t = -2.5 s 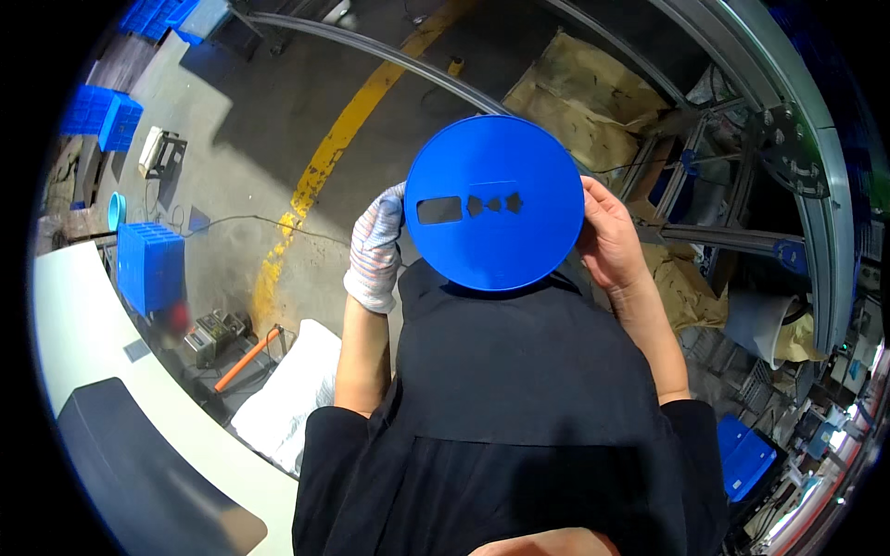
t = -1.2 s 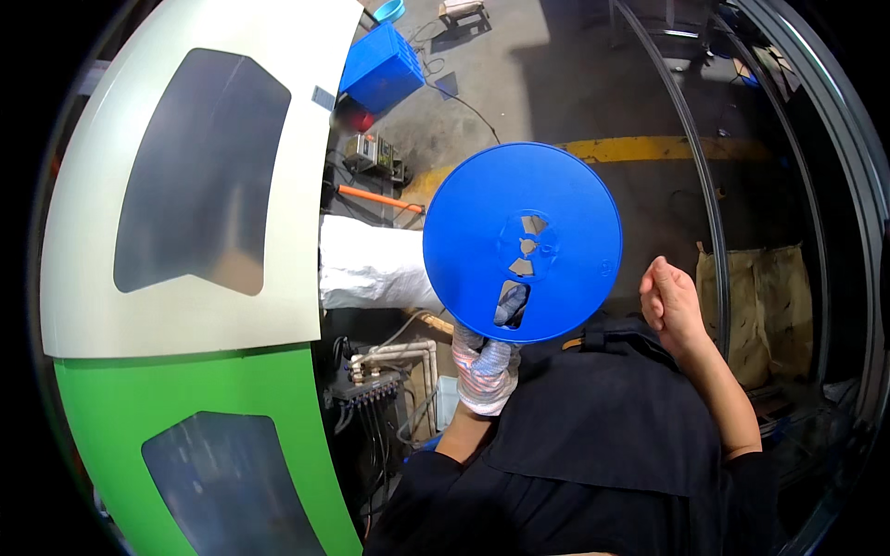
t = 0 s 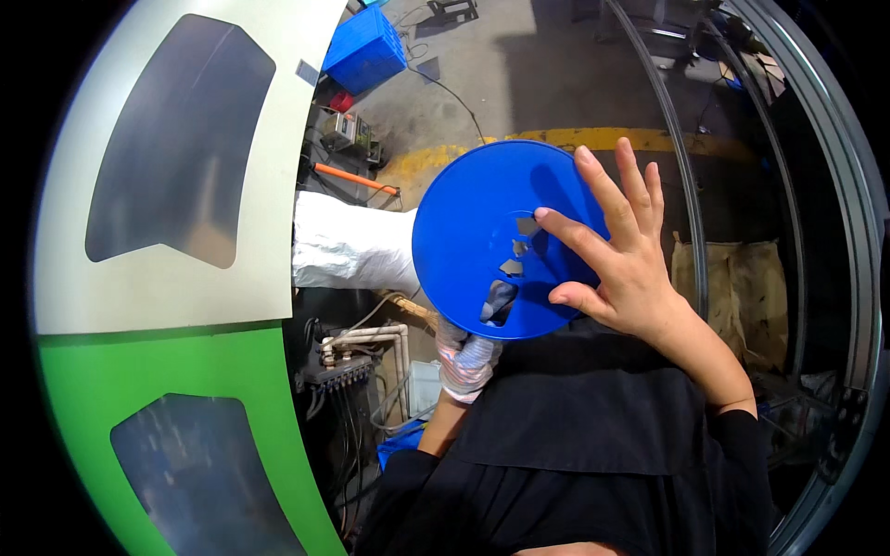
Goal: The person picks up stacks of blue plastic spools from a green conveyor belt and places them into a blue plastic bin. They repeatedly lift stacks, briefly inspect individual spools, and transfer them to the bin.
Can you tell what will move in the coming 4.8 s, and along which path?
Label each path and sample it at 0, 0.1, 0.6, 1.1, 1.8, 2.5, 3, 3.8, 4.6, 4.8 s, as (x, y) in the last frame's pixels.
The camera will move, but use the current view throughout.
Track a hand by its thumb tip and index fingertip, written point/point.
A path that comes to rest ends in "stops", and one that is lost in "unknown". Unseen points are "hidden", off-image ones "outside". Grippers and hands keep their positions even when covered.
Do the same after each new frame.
single blue plastic spool: (512, 239) (514, 237) (553, 231) (631, 221) hidden hidden hidden hidden hidden hidden
left hand: (495, 330)/(478, 302) (494, 330)/(477, 300) (518, 310)/(501, 270) (572, 274)/(565, 234) (721, 301)/(733, 283) (767, 347)/(774, 327) (717, 295)/(731, 277) (474, 235)/(473, 235) outside outside
right hand: (549, 297)/(557, 225) (562, 289)/(572, 220) (665, 228)/(629, 215) (701, 251)/(681, 242) unknown

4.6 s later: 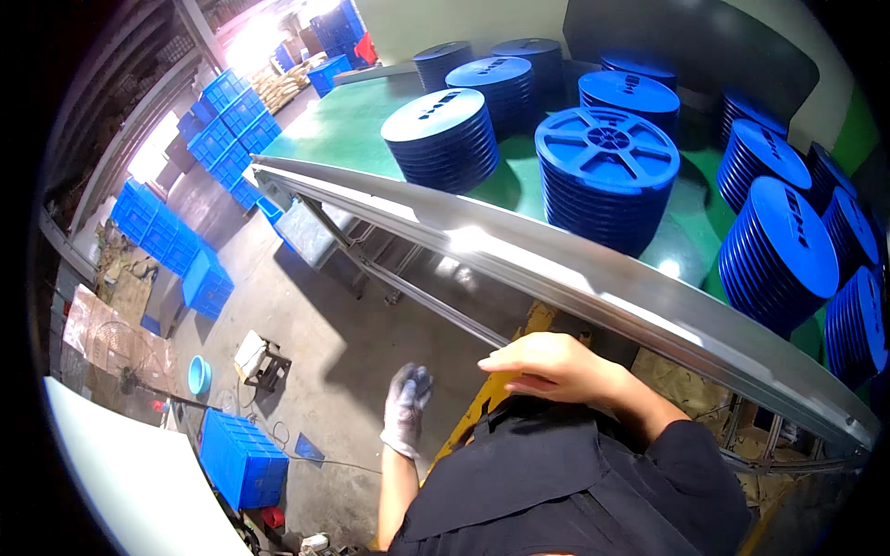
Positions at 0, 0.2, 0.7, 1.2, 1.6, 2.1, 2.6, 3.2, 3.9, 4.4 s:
blue spool stack with spoked top: (606, 177) (606, 177) (625, 176) (487, 42) (426, 87) (463, 90) (446, 86) (281, 102) (247, 239) (242, 221)
stack of blue plastic spools: (441, 139) (441, 139) (441, 139) (441, 139) (441, 139) (439, 157) (428, 151) (271, 166) (260, 269) (252, 246)
left hand: (410, 386)/(411, 370) (404, 267)/(442, 233) (561, 112)/(597, 148) (399, 10)/outside (366, 57)/(402, 59) (399, 93)/(429, 96) (396, 99)/(421, 96) (234, 135)/(257, 126) (220, 258)/(232, 255) (222, 233)/(230, 232)
right hand: (514, 390)/(493, 367) (636, 313)/(632, 250) (701, 171)/(671, 169) (593, 9)/(571, 4) (460, 38)/(458, 53) (513, 89)/(525, 105) (483, 80)/(484, 99) (307, 103)/(300, 116) (257, 216)/(256, 230) (249, 197)/(248, 209)

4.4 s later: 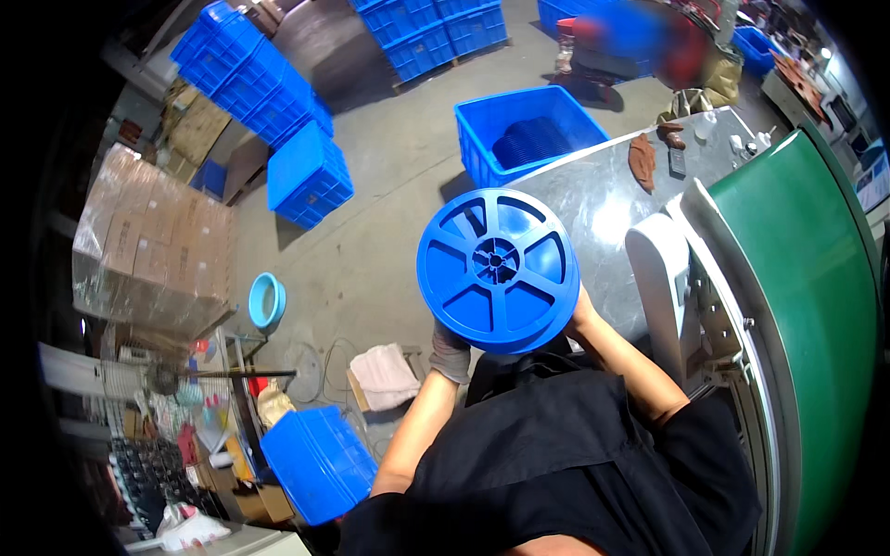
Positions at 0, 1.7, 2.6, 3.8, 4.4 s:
blue spool stack with spoked top: (498, 264) (612, 195) (600, 155) stops
stack of blue plastic spools: (512, 343) hidden (585, 183) stops
left hand: (445, 298)/(457, 281) (579, 151)/(587, 158) (462, 223)/(460, 227) (448, 217)/(446, 223) (522, 224)/(523, 222)
right hand: (575, 259)/(539, 258) (628, 201)/(619, 198) (587, 171)/(589, 163) (588, 287)/(592, 293) (556, 388)/(567, 391)

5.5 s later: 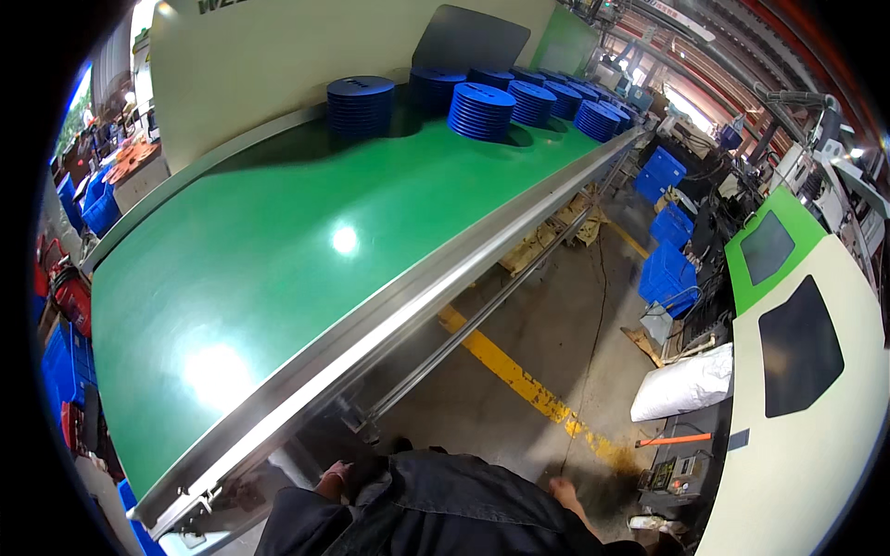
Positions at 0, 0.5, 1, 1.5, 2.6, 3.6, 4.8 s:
stack of blue plastic spools: (597, 120) (597, 120) (597, 120) (597, 120) (586, 108) (335, 64) (266, 72)
stack of blue plastic spools: (360, 107) (360, 107) (360, 107) (360, 107) (360, 107) (360, 107) (322, 139)
left hand: (356, 474)/(352, 469) (381, 427)/(375, 421) (567, 231)/(559, 224) (582, 135)/(572, 131) (572, 94)/(563, 98) (314, 67)/(306, 51) (253, 98)/(241, 104)
right hand: (543, 482)/(543, 482) (519, 349)/(514, 349) (548, 259)/(543, 259) (590, 195)/(586, 193) (614, 112)/(600, 105) (385, 31)/(355, 46) (348, 61)/(301, 92)

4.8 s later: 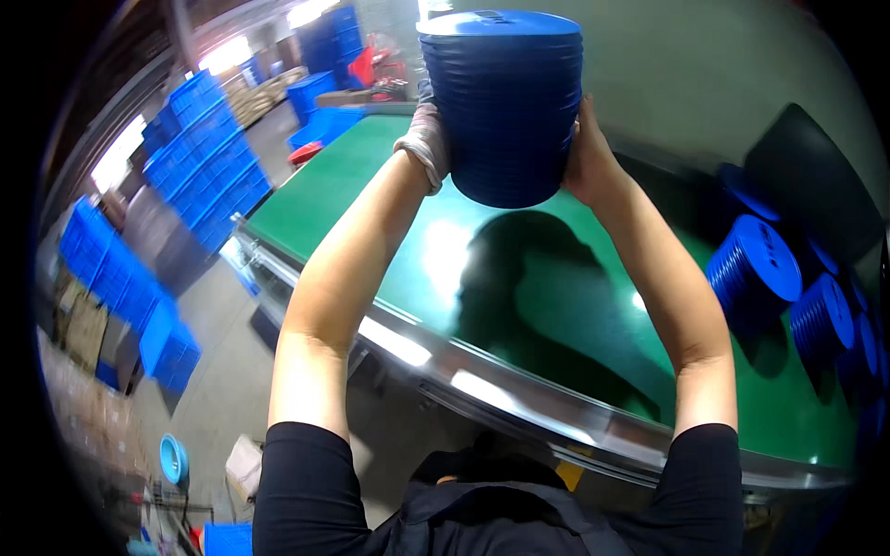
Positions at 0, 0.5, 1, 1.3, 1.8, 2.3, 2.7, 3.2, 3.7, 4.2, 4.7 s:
stack of blue plastic spools: (501, 67) (187, 194) (186, 335) (216, 339) (236, 307) (271, 292) (273, 288) (274, 271) hidden hidden hidden
stack of blue plastic spools: (508, 164) (220, 289) (214, 388) (237, 378) hidden hidden hidden (277, 294) hidden hidden hidden
left hand: (453, 87)/(477, 87) (195, 262)/(197, 226) (162, 370)/(180, 358) (197, 366)/(206, 359) (216, 318)/(229, 312) (256, 290)/(267, 293) (261, 283)/(271, 285) (262, 334)/(266, 341) (335, 393)/(345, 388) (441, 442)/(453, 433) (554, 524)/(575, 519)
right hand: (587, 92)/(535, 105) (216, 185)/(209, 226) (209, 326)/(211, 334) (234, 319)/(234, 328) (258, 288)/(255, 298) (296, 289)/(295, 289) (298, 282)/(304, 285) (308, 372)/(319, 375) outside (412, 549)/(422, 547) outside

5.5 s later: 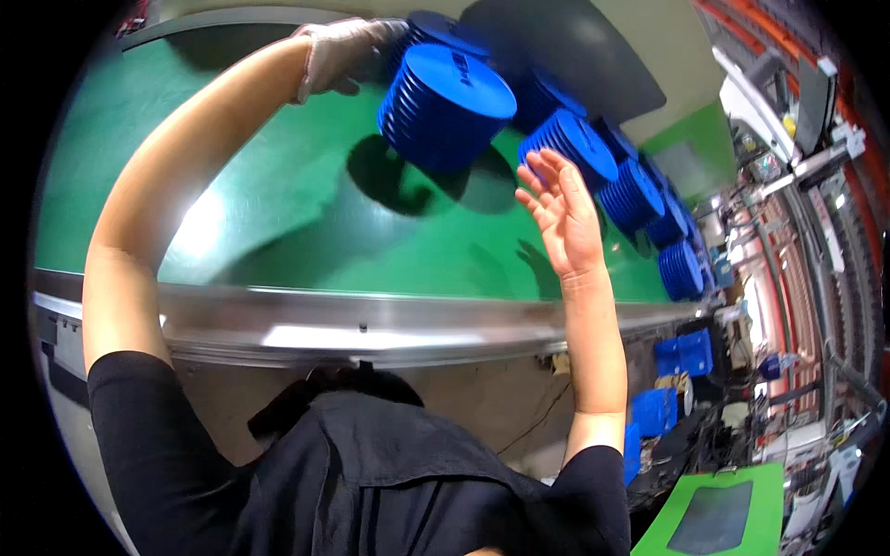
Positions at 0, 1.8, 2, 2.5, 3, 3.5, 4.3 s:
stack of blue plastic spools: (445, 108) (598, 108) (590, 103) (607, 89) hidden hidden hidden
stack of blue plastic spools: (570, 147) (547, 164) (537, 161) (544, 160) (76, 273) hidden hidden
left hand: (399, 28)/(397, 37) (530, 95)/(538, 81) (540, 76)/(532, 99) (537, 52)/(543, 79) unknown
right hand: (568, 168)/(546, 154) (658, 148)/(634, 139) (634, 153)/(590, 143) (656, 144)/(596, 119) unknown

